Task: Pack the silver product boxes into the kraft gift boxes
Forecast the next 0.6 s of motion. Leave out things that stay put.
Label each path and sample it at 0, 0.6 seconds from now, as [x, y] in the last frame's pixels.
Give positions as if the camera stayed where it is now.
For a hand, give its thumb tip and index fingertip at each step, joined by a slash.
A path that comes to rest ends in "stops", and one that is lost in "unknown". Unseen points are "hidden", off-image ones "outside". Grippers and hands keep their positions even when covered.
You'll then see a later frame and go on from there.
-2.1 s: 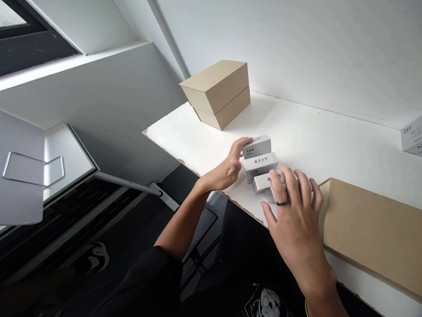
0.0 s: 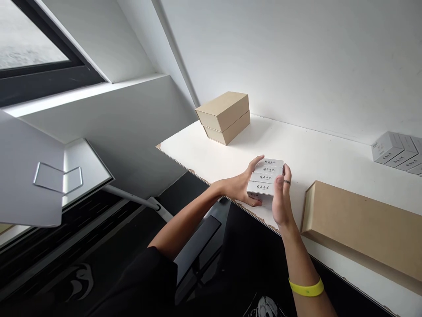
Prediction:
silver product box: [261, 189] [266, 165]
bunch of silver product boxes: [267, 172] [270, 149]
left hand: [260, 206]/[264, 154] [261, 163]/[272, 141]
right hand: [279, 173]/[282, 162] [274, 137]/[282, 139]

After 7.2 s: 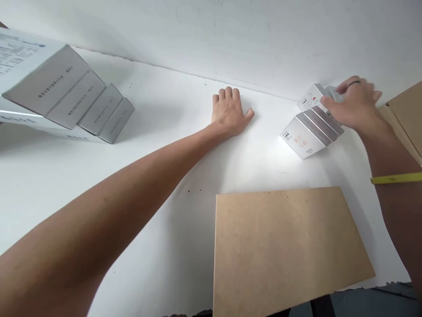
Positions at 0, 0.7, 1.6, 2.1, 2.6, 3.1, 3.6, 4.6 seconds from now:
silver product box: [332, 95] [337, 105] [350, 140] [332, 119] [331, 118] [333, 117] [331, 118] [339, 137]
right hand: [322, 96]/[335, 95] [346, 101]/[349, 93] [346, 149]/[359, 142] [337, 115]/[332, 121] [328, 124]/[335, 125] [347, 124]/[338, 121] [333, 126]/[336, 121] [344, 136]/[350, 136]

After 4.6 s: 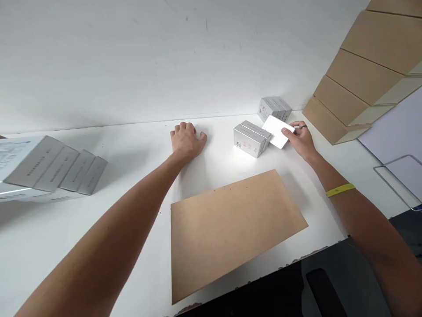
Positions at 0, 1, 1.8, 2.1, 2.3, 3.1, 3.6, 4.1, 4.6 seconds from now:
silver product box: [278, 131] [270, 125] [266, 126] [270, 127] [271, 130] [277, 146] stops
bunch of silver product boxes: [251, 139] [251, 139] [251, 139] [251, 139] [251, 139] [242, 144] [250, 146] [267, 151] [231, 140]
right hand: [280, 130]/[288, 127] [265, 131]/[269, 120] [258, 141]/[263, 123] [264, 142]/[269, 125] [269, 129]/[271, 125] [238, 152]/[239, 123] [246, 149]/[245, 130] [258, 166]/[272, 137] [223, 156]/[223, 128]

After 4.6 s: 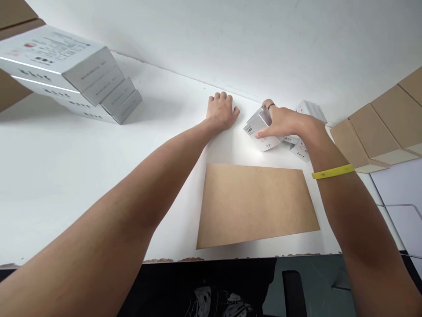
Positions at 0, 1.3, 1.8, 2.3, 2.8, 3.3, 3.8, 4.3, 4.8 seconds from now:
silver product box: [299, 147] hidden [305, 141] [296, 140] [298, 141] [284, 119] [279, 116] [273, 112] [280, 114]

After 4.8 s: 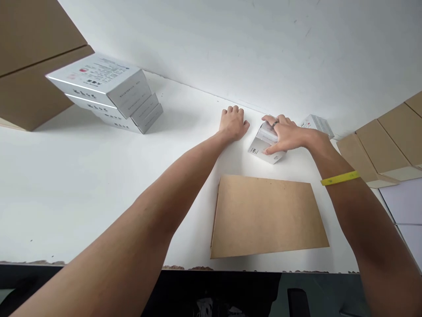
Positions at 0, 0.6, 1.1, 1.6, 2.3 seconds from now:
silver product box: [289, 129] [298, 132] [298, 135] [288, 130] [279, 137]
bunch of silver product boxes: [266, 144] [285, 152] [288, 149] [283, 152] [278, 152]
left hand: [247, 121]/[243, 117] [285, 130]/[274, 117] [284, 167]/[294, 133] [281, 161]/[290, 128] [267, 169]/[273, 132]
right hand: [264, 156]/[262, 122] [280, 162]/[297, 129] [275, 167]/[302, 125] [279, 164]/[291, 117] [280, 164]/[287, 130]

